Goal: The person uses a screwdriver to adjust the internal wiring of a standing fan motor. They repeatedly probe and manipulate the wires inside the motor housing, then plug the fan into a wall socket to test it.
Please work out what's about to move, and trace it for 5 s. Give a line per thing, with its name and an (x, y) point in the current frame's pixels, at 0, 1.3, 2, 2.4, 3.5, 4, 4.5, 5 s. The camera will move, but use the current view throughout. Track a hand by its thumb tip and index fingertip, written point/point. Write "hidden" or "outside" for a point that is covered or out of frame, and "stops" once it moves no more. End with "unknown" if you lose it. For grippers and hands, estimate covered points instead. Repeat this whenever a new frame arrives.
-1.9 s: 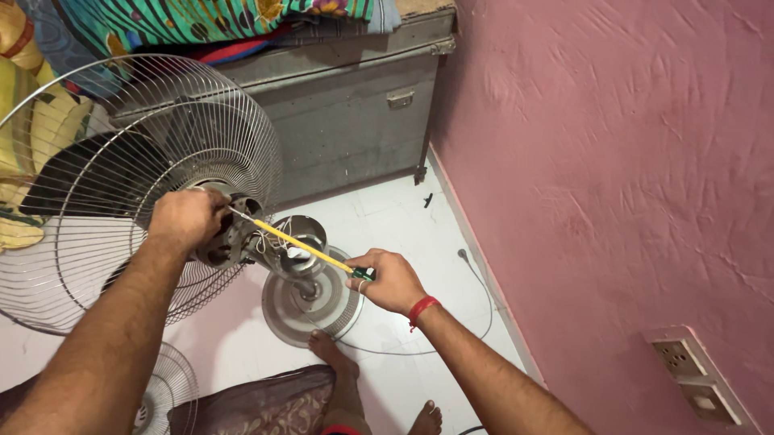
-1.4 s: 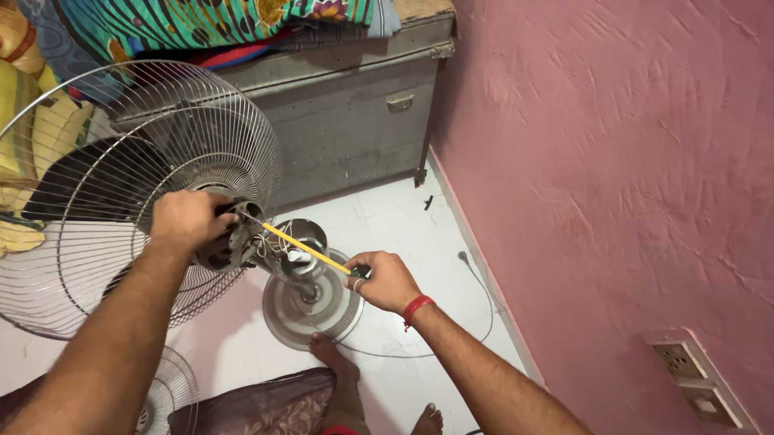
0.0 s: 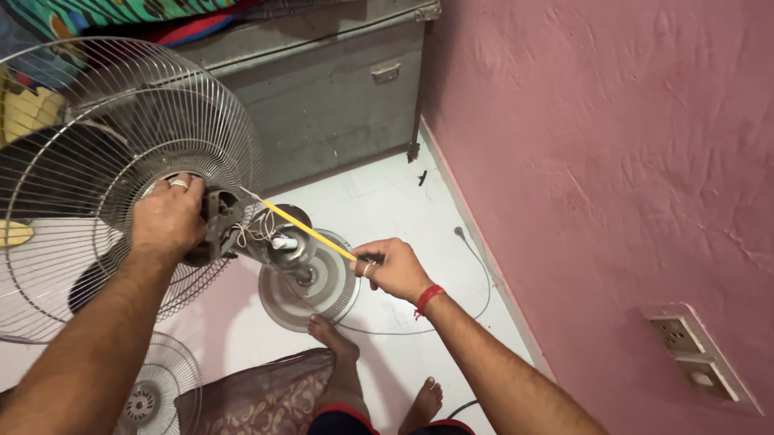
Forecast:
left hand: (197, 218)/(196, 190) (198, 213)/(204, 182) (203, 213)/(204, 185) (204, 228)/(210, 184) (203, 214)/(203, 184) (203, 209)/(204, 190) (196, 231)/(213, 193) (206, 199)/(205, 191)

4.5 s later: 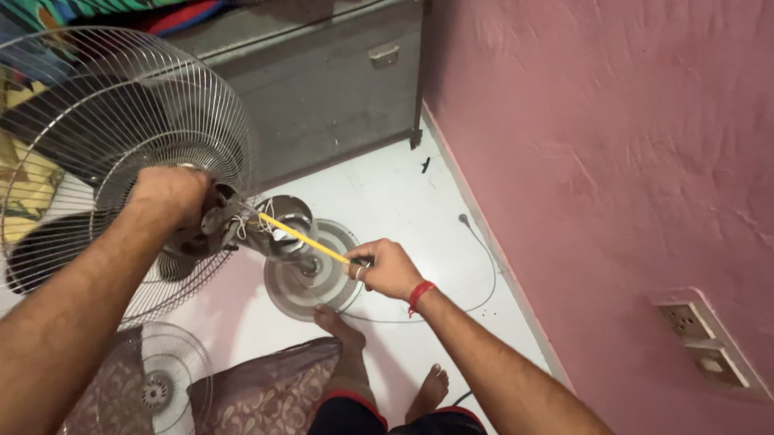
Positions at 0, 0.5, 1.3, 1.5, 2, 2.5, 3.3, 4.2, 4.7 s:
yellow screwdriver with green handle: (314, 245) (312, 247) (303, 251) (301, 250) (292, 235) (300, 262) (321, 330) (320, 327) (324, 316)
left hand: (181, 227)/(197, 187) (191, 194)/(190, 185) (159, 191)/(175, 168) (164, 199)/(178, 172) (204, 242)/(194, 232) (231, 242)/(273, 246) (295, 310)/(306, 298) (302, 301)/(316, 300) (300, 290)/(319, 286)
right hand: (344, 271)/(342, 262) (343, 272)/(343, 264) (337, 275)/(336, 267) (336, 276)/(334, 267) (331, 271)/(331, 264) (351, 301)/(343, 299) (348, 370)/(357, 358) (337, 357)/(348, 358) (351, 349)/(362, 358)

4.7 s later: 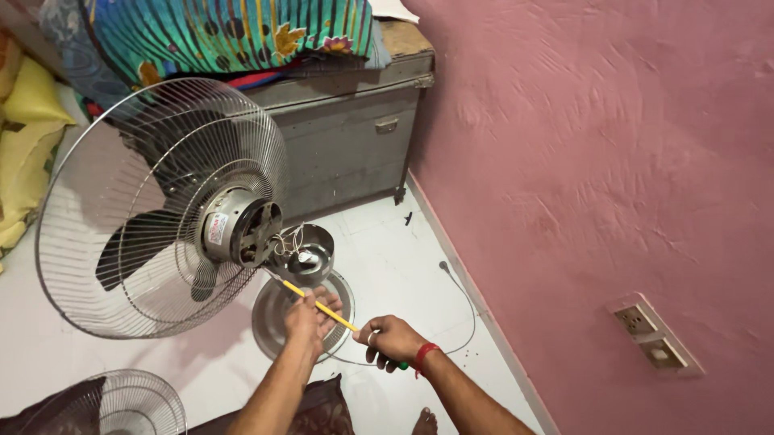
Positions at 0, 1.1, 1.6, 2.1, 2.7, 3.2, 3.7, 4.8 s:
yellow screwdriver with green handle: (329, 312) (333, 274) (336, 265) (333, 248) (328, 250) (329, 251) (325, 257) (420, 239)
left hand: (307, 291)/(323, 290) (307, 259)/(319, 257) (262, 244)/(257, 236) (277, 260)/(268, 252) (271, 266)/(267, 264) (329, 257)/(338, 256) (321, 249)/(334, 254) (415, 229)/(430, 222)
right hand: (356, 334)/(363, 345) (358, 283)/(357, 294) (355, 281)/(353, 284) (352, 263)/(342, 252) (351, 267)/(347, 264) (348, 273)/(350, 274) (376, 266)/(372, 270) (510, 242)/(460, 227)

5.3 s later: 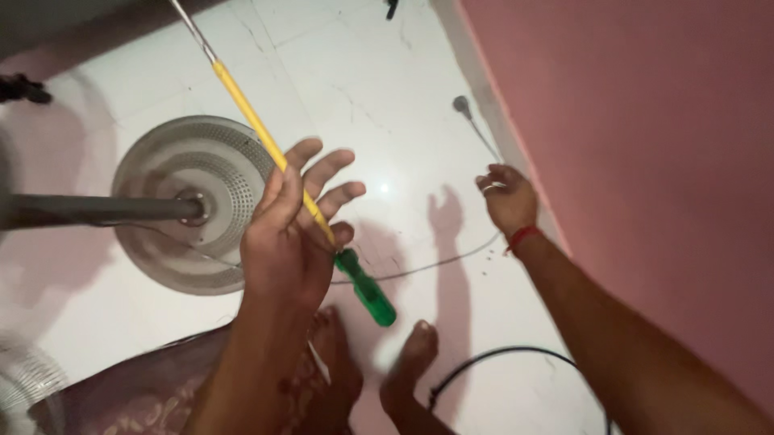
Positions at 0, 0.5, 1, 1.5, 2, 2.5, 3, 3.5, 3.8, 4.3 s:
yellow screwdriver with green handle: (294, 181) (333, 96) (323, 97) (283, 121) (558, 57) hidden hidden hidden hidden hidden
gray power plug with cord: (461, 105) (459, 103) (391, 129) (647, 196) hidden hidden hidden hidden hidden hidden
left hand: (288, 165)/(315, 139) (328, 87)/(345, 73) (326, 100)/(342, 93) (292, 144)/(323, 128) (661, 112)/(755, 21) unknown
right hand: (480, 177)/(488, 163) (455, 109)/(460, 97) (392, 136)/(394, 114) (617, 226)/(646, 216) unknown

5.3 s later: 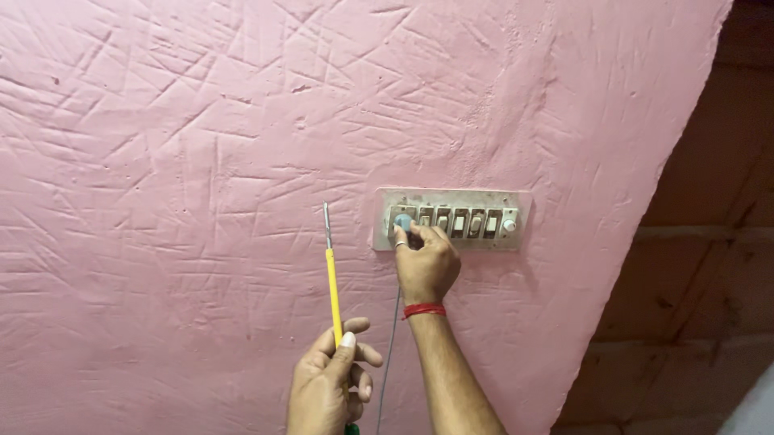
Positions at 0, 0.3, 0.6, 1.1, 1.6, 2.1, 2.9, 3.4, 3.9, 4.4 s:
yellow screwdriver with green handle: (337, 335) (337, 338) (342, 343) (287, 363) (263, 357) (288, 355) outside outside outside outside
gray power plug with cord: (403, 222) (399, 223) (402, 224) (394, 217) (388, 219) (397, 233) (379, 434) (377, 420) (373, 417) outside
left hand: (349, 338)/(365, 325) (349, 339)/(364, 328) (351, 348)/(368, 335) (300, 369)/(314, 352) (278, 357)/(292, 344) (298, 358)/(313, 344) outside outside outside outside
right hand: (399, 230)/(411, 226) (393, 230)/(406, 229) (395, 231)/(409, 229) (428, 240)/(437, 237) (389, 230)/(397, 229) (395, 249)/(405, 238) outside (372, 428)/(378, 429) (369, 424)/(374, 424) outside

